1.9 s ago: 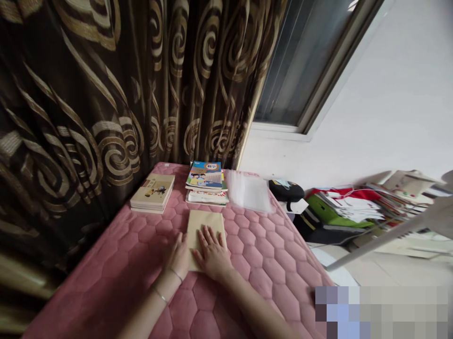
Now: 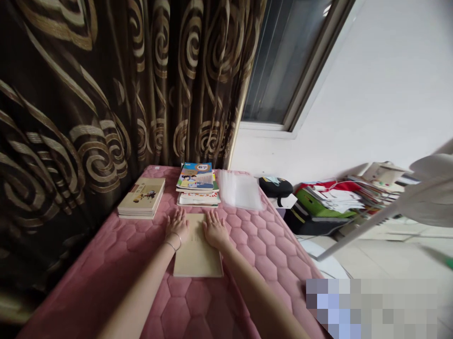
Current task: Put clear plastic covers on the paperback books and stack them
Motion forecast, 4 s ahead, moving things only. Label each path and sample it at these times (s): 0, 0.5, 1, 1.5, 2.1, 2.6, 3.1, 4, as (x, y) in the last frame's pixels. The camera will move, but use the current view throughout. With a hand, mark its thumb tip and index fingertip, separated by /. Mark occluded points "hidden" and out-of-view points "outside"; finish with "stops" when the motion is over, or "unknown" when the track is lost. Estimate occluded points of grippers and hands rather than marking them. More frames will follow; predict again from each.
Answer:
beige paperback book with illustrated front cover: (198, 244) (198, 244) (198, 244) (198, 244) (197, 243) (195, 233) (201, 239) (206, 235)
left hand: (187, 220)/(185, 210) (198, 250)/(196, 232) (189, 252)/(191, 234) (182, 254)/(176, 247) (185, 255)/(179, 252) (191, 235)/(186, 231) (225, 253)/(222, 245) (191, 228)/(188, 220)
right hand: (201, 222)/(204, 212) (205, 221)/(207, 211) (198, 255)/(199, 238) (204, 258)/(204, 239) (203, 258)/(194, 241) (198, 222)/(191, 222) (214, 228)/(216, 234) (219, 228)/(215, 230)

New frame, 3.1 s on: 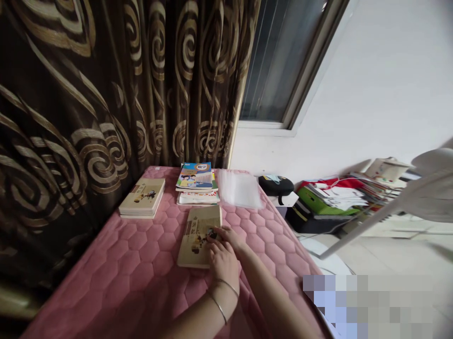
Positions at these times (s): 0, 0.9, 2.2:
beige paperback book with illustrated front cover: (200, 236) (206, 233) (210, 237)
left hand: (224, 250)/(221, 243) (191, 226)/(188, 218) (207, 234)/(209, 223)
right hand: (213, 226)/(215, 232) (218, 226)/(215, 228) (223, 231)/(225, 222)

